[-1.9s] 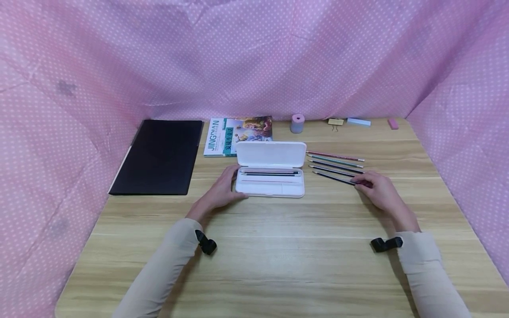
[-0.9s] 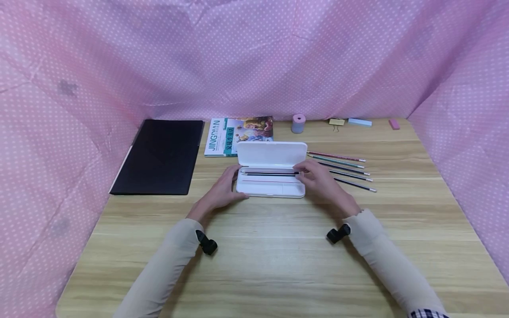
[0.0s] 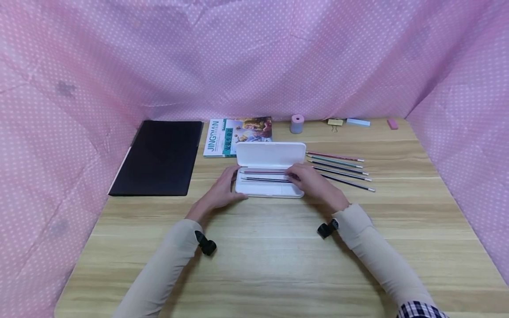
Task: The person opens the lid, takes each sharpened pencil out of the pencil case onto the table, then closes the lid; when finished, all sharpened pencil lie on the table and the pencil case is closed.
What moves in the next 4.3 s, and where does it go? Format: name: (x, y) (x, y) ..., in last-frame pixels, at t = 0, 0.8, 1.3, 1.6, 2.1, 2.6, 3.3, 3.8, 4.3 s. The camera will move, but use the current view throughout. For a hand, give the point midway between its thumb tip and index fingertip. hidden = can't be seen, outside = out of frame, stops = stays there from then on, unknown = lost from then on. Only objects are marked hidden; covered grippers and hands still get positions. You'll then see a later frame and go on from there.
black striped pencil: (271, 179) (271, 175) (284, 167) (308, 166) (350, 179) (348, 190) stops
right hand: (285, 178) (286, 179) (302, 174) (327, 174) (365, 187) (367, 198) (366, 194) (332, 174) (290, 174)

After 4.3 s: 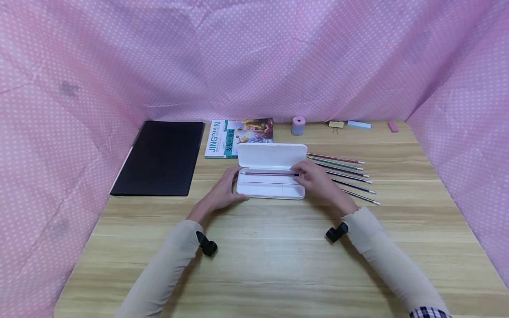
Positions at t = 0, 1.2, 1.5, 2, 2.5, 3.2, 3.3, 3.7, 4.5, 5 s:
red pencil with black end: (270, 174) (271, 181) (272, 176) (290, 165) (338, 178) (350, 200) stops
right hand: (292, 176) (282, 179) (283, 178) (304, 170) (347, 185) (366, 207) (365, 207) (364, 206) (310, 178) (283, 183)

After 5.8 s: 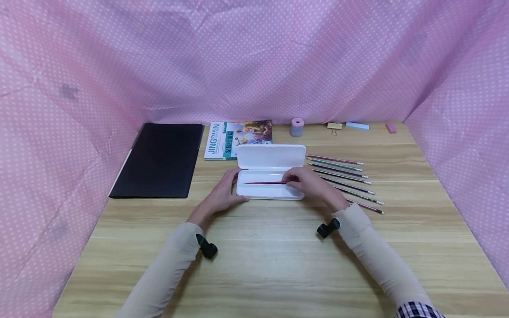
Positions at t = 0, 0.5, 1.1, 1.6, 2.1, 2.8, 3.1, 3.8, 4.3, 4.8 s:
red pencil with white eraser: (275, 183) (298, 178) (347, 204) (346, 213) (347, 212) (340, 212) stops
right hand: (284, 183) (311, 182) (358, 209) (361, 219) (361, 220) (358, 212) (342, 188) (307, 160) (303, 151) (303, 150)

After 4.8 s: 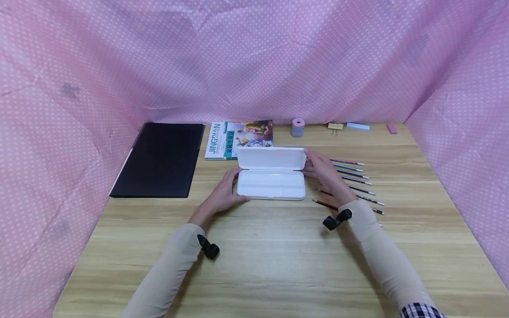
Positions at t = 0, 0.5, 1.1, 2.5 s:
left hand: (244, 183) (243, 183) (237, 170) (242, 182)
right hand: (304, 151) (304, 161) (303, 170) (299, 182)

